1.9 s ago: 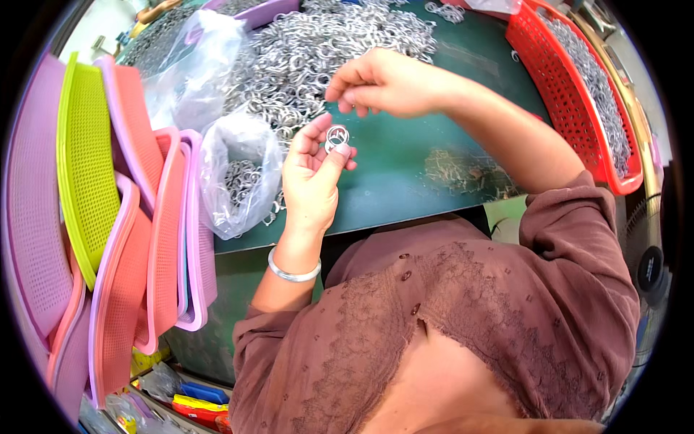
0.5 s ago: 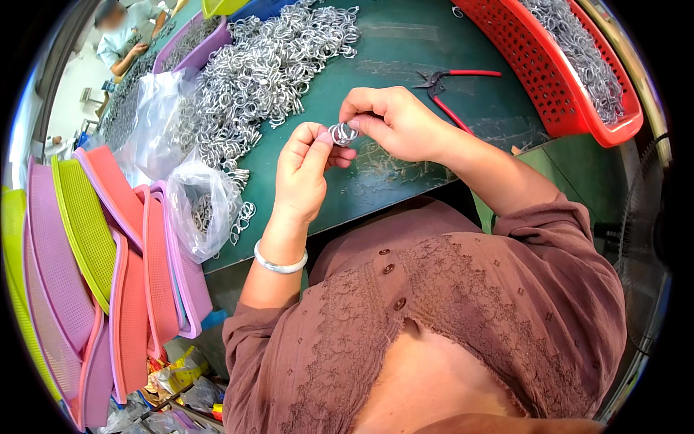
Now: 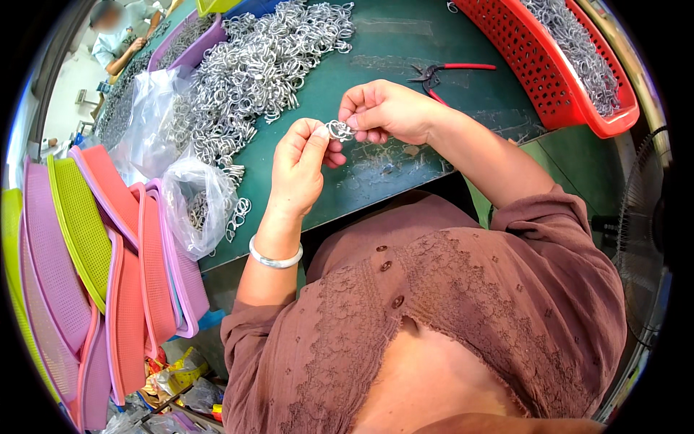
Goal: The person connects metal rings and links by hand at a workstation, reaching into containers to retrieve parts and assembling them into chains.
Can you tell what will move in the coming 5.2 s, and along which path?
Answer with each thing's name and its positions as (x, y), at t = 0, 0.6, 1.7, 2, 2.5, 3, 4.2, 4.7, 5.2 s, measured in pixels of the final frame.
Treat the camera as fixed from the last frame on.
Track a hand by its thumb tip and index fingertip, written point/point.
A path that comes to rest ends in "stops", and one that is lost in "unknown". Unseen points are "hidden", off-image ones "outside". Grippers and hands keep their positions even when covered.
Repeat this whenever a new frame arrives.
bunch of silver metal rings: (339, 130) (332, 129) (319, 128) (322, 132) (325, 135) (327, 134) hidden hidden hidden
left hand: (322, 127)/(332, 135) (318, 127)/(325, 136) (316, 139)/(318, 136) (325, 146)/(322, 143) (325, 147)/(323, 144) (327, 149)/(326, 141) (321, 171)/(314, 159) (324, 171)/(317, 159) (320, 159)/(312, 145)
right hand: (348, 123)/(345, 124) (341, 119)/(338, 120) (340, 128)/(331, 118) (337, 139)/(324, 115) (344, 140)/(322, 112) (343, 145)/(320, 110) (345, 17)/(331, 6) (337, 46)/(331, 37) (390, 52)/(377, 37)

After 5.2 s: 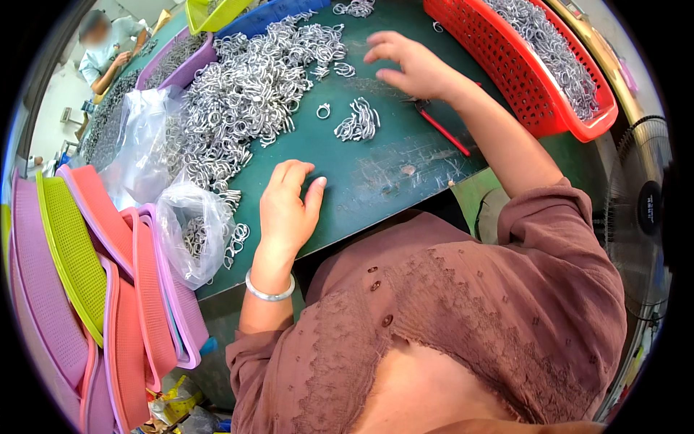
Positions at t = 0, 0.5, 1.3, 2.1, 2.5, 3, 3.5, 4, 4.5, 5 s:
tangled cluster of silver rings: (363, 117) (371, 128) (360, 128) (330, 140) (327, 149) stops
tangled cluster of silver rings: (347, 130) (346, 134) (323, 158) stops
left hand: (320, 181)/(312, 168) (347, 144)/(334, 130) (322, 165)/(320, 140) (332, 153)/(329, 142) (318, 155)/(323, 144) (311, 149)/(321, 155) (305, 148)/(322, 152) (299, 147)/(315, 150) (303, 146)/(316, 151) (313, 153)/(315, 150)
right hand: (383, 74)/(370, 59) (382, 119)/(380, 110) (364, 130)/(367, 133) (348, 126)/(335, 118) (343, 137)/(332, 136) (345, 137)/(336, 143) (345, 137)/(339, 142) (337, 134)/(332, 139) (342, 140)/(338, 141) (345, 144)/(341, 139)

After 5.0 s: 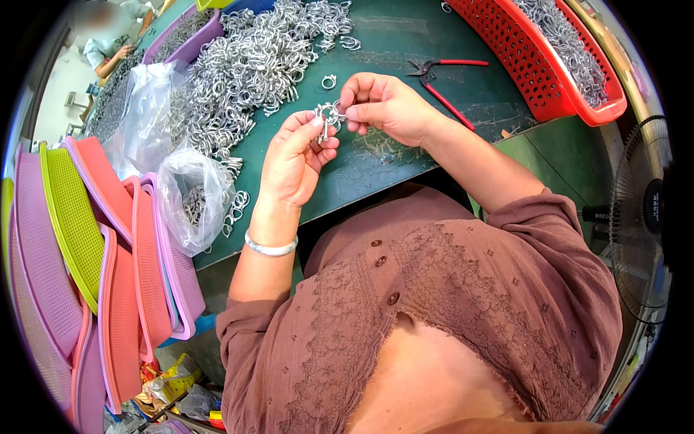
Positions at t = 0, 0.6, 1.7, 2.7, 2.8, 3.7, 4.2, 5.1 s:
tangled cluster of silver rings: (327, 119) (334, 118) (341, 130) (355, 115) (367, 103) hidden hidden hidden
left hand: (315, 120)/(318, 117) (331, 132)/(321, 120) (343, 138)/(316, 96) (324, 146)/(305, 108) (327, 144)/(310, 107) (324, 148)/(318, 129) (306, 154)/(299, 132) (314, 146)/(307, 120)
right hand: (348, 112)/(344, 107) (349, 109)/(339, 96) (347, 132)/(341, 124) (361, 109)/(356, 100) (374, 96)/(368, 86) unknown

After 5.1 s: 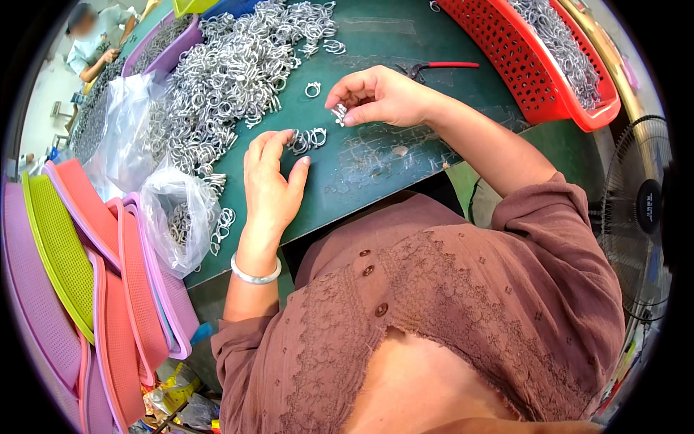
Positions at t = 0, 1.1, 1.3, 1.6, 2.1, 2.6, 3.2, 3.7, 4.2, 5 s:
tangled cluster of silver rings: (307, 140) (307, 140) (307, 138) (307, 138) (293, 150) (302, 136) (304, 135) (307, 128) (305, 127) (298, 122)
small bunch of silver rings: (339, 114) (337, 85) (341, 91) (345, 94) (339, 108) (335, 120) (347, 121) (349, 112) hidden hidden
left hand: (299, 159)/(290, 132) (304, 157)/(291, 126) (302, 151)/(292, 123) (301, 149)/(293, 128) (296, 160)/(282, 145) (303, 150)/(294, 134) (298, 144)/(298, 131) (300, 140)/(294, 136) (299, 138)/(292, 136) (293, 135)/(286, 136)
right hand: (347, 121)/(332, 108) (321, 105)/(310, 91) (322, 111)/(311, 97) (326, 115)/(314, 100) (322, 139)/(338, 124) (320, 132)/(318, 121) (325, 130)/(323, 119) (319, 123)/(322, 117) (315, 124)/(320, 115) (316, 122)/(317, 112)

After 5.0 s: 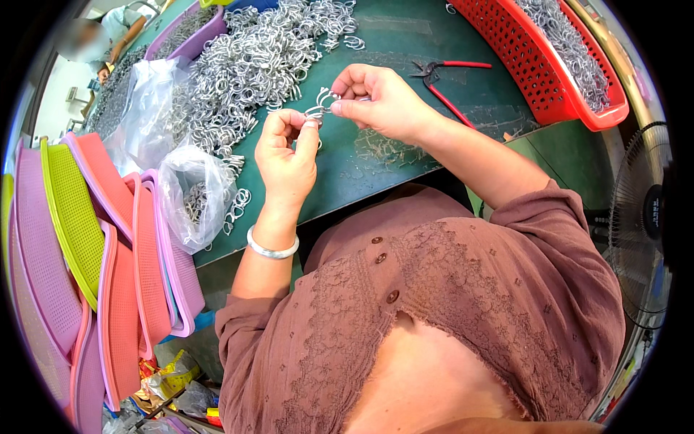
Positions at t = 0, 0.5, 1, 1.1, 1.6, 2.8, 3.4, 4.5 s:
tangled cluster of silver rings: (318, 109) (314, 107) (311, 107) (310, 108) (301, 129) (280, 104) (306, 90) (307, 141)
small bunch of silver rings: hidden (358, 100) (360, 95) (360, 95) hidden hidden hidden (344, 90)
left hand: (312, 121)/(306, 121) (309, 118)/(301, 119) (302, 117)/(300, 116) (301, 118)/(299, 116) (285, 138)/(283, 136) (274, 111)/(283, 109) (297, 99)/(306, 94) (293, 128)/(288, 118)
right hand: (334, 109)/(336, 101) (332, 106)/(335, 96) (333, 101)/(334, 92) (333, 100)/(333, 92) (312, 112)/(307, 105) (291, 98)/(269, 95) (311, 84)/(294, 82) (322, 76)/(316, 77)

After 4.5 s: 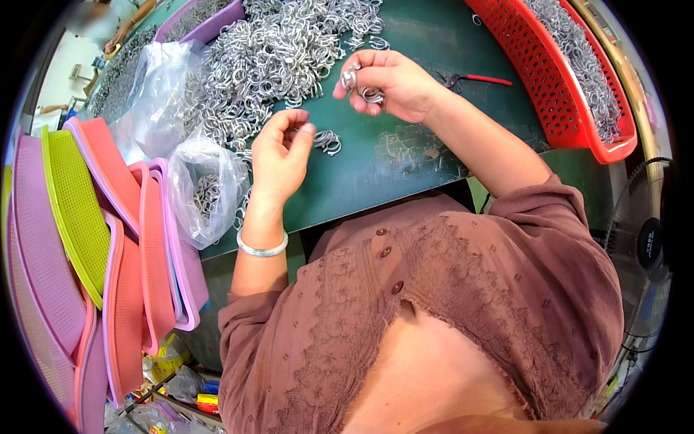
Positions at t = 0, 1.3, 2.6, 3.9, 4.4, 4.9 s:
tangled cluster of silver rings: (326, 142) (327, 120) (324, 118) (320, 118) (320, 123) (327, 106)
small bunch of silver rings: (371, 95) (366, 110) hidden (360, 108) hidden hidden
left hand: (313, 127)/(309, 117) (310, 122)/(319, 124) (316, 124)/(318, 110) (296, 113)/(319, 118) (295, 107)/(315, 128) (317, 125)/(316, 98)
right hand: (350, 79)/(343, 79) (349, 114)/(338, 104) (340, 114)/(347, 114) (338, 112)/(339, 108) (345, 114)/(341, 109) (339, 103)/(346, 106)

